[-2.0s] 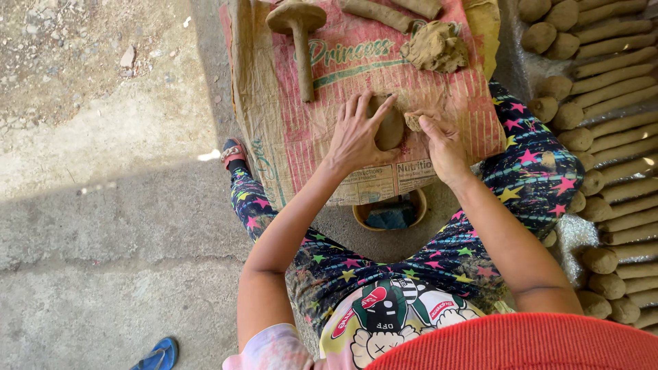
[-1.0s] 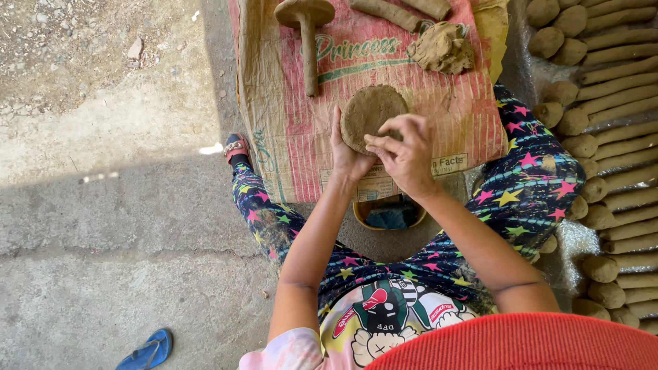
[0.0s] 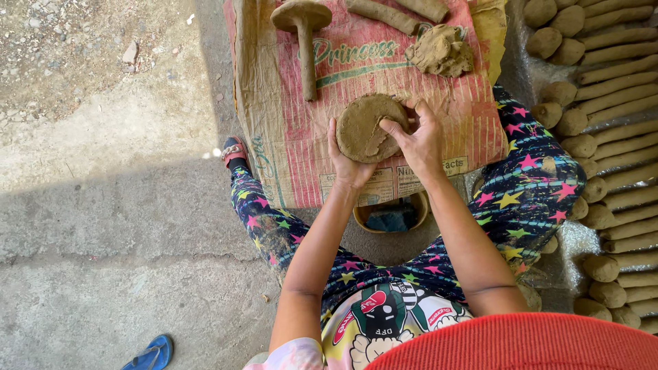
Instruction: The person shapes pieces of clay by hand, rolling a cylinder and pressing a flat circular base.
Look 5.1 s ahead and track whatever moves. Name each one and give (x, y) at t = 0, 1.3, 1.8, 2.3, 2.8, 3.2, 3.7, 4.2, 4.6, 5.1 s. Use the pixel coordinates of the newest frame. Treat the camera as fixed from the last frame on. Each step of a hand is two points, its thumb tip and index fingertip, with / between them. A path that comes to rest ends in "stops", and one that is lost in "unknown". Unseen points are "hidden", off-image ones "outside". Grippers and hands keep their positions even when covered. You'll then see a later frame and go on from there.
flat round clay disc: (371, 128) (376, 127) (376, 132) (376, 134) (375, 132) (371, 130) (374, 132) (394, 137) (392, 136) (394, 150)
left hand: (329, 124)/(364, 109) (338, 120)/(368, 105) (350, 121)/(379, 113) (352, 122)/(382, 113) (330, 126)/(367, 107) (330, 127)/(362, 109) (331, 128)/(364, 110) (359, 147)/(377, 126) (398, 156)/(389, 123) (393, 165)/(388, 132)
right hand: (381, 119)/(398, 107) (372, 158)/(377, 133) (366, 166)/(360, 104) (358, 151)/(365, 108) (399, 107)/(415, 78) (367, 155)/(405, 99) (387, 123)/(396, 108) (407, 111)/(413, 100) (364, 175)/(413, 99) (384, 161)/(410, 117)

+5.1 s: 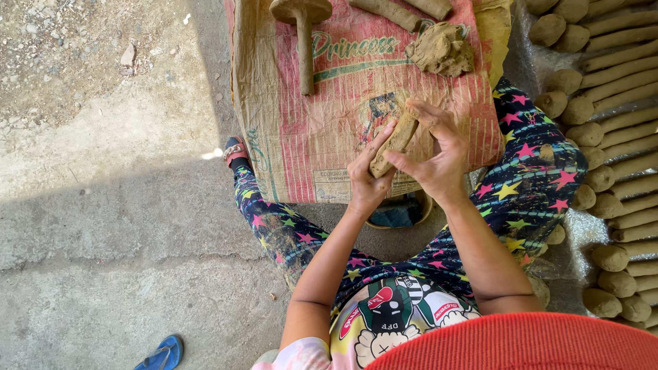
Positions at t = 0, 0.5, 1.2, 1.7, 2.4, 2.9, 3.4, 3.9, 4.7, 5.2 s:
flat round clay disc: (395, 143) (392, 149) (395, 173) (398, 183) (388, 127) (380, 119) (378, 121) (375, 124) (380, 120) (385, 115)
left hand: (394, 158)/(388, 125) (392, 164)/(385, 136) (399, 191)/(390, 171) (401, 202)/(393, 185) (357, 129)/(367, 116) (390, 159)/(344, 97) (389, 161)/(343, 104) (387, 163)/(328, 109) (390, 157)/(310, 114) (389, 150)/(309, 113)
right hand: (385, 155)/(410, 109) (401, 136)/(413, 102) (415, 175)/(406, 127) (428, 142)/(417, 126) (401, 114)/(400, 102) (391, 131)/(393, 130) (366, 130)/(380, 85) (370, 149)/(364, 91) (358, 137)/(359, 92) (361, 139)/(361, 88)

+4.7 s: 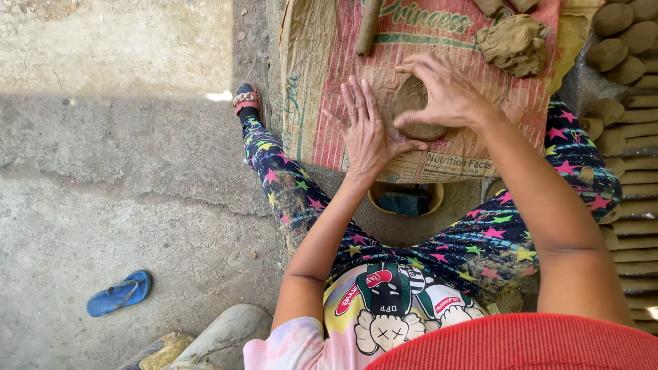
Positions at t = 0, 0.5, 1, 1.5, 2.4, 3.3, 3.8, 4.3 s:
flat round clay disc: (422, 108) (425, 104) (426, 102) (429, 105) (429, 105) (429, 105) (431, 104) (434, 102)
left hand: (427, 149)/(359, 83) (428, 142)/(356, 82) (429, 140)/(357, 82) (426, 149)/(373, 83) (417, 147)/(361, 88) stops
right hand: (397, 120)/(409, 73) (397, 123)/(411, 69) (392, 96)/(408, 74) (433, 94)/(451, 53) (477, 36)/outside (405, 57)/(426, 14) (399, 112)/(427, 57) (399, 92)/(429, 58)

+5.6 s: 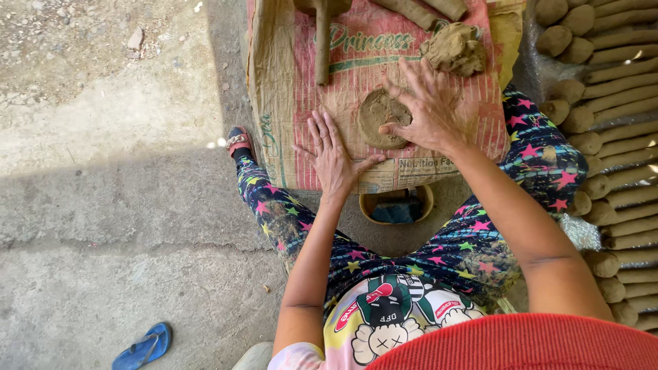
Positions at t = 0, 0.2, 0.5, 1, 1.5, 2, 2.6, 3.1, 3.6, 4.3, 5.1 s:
left hand: (384, 159)/(321, 113) (387, 159)/(323, 112) (387, 169)/(341, 107) (385, 163)/(344, 110) (385, 160)/(344, 109) (386, 160)/(342, 109) (387, 161)/(335, 108) (387, 166)/(318, 107) (358, 138)/(306, 105) (351, 135)/(315, 104) (353, 138)/(321, 105)
right hand: (384, 132)/(388, 79) (380, 129)/(377, 92) (413, 145)/(399, 74) (420, 150)/(375, 86) (412, 146)/(417, 106) (389, 136)/(378, 92) (367, 125)/(373, 97) (383, 100)/(395, 64) (375, 127)/(386, 73) (396, 57)/(397, 49) (388, 81)/(388, 78)

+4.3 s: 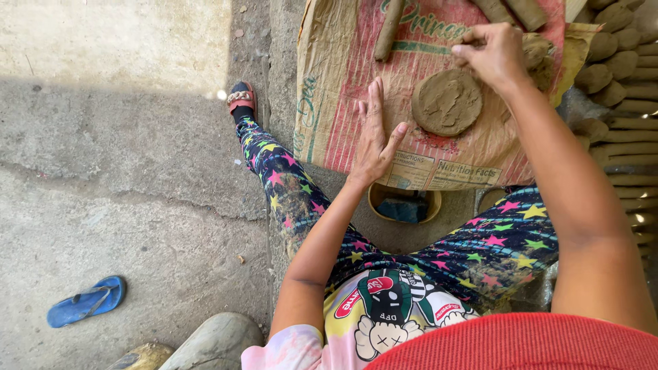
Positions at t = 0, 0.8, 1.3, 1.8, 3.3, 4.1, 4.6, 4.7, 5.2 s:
flat round clay disc: (446, 103) (443, 103) (441, 110) (439, 113) (471, 120) (476, 109) stops
left hand: (407, 124)/(373, 82) (407, 128)/(378, 86) (401, 210)/(399, 199) (415, 245)/(399, 211) (456, 159)/(420, 87) (452, 154)/(417, 79) (454, 152)/(477, 109) (454, 154)/(477, 112) (453, 148)/(474, 113)
right hand: (455, 55)/(458, 46) (440, 77)/(441, 74) (441, 98)/(452, 72) (431, 101)/(428, 80) (465, 87)/(452, 78) (484, 95)/(481, 90) (461, 153)/(491, 90) (460, 151)/(492, 97) (454, 146)/(487, 115)

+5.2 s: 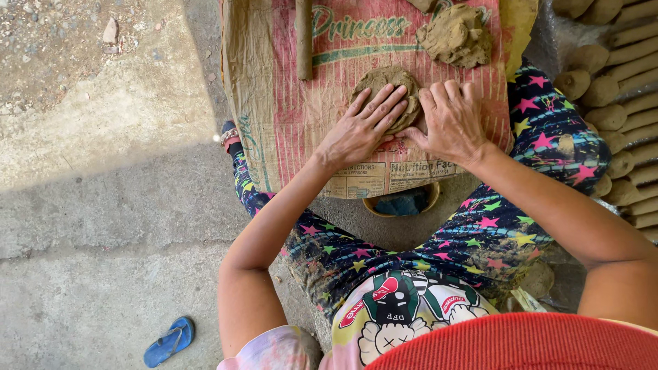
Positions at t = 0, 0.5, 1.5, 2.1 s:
left hand: (398, 139)/(407, 99) (395, 140)/(405, 99) (396, 146)/(358, 64) (395, 151)/(336, 81)
right hand: (404, 135)/(425, 95) (398, 133)/(416, 131) (384, 119)/(390, 66) (383, 96)/(391, 60)

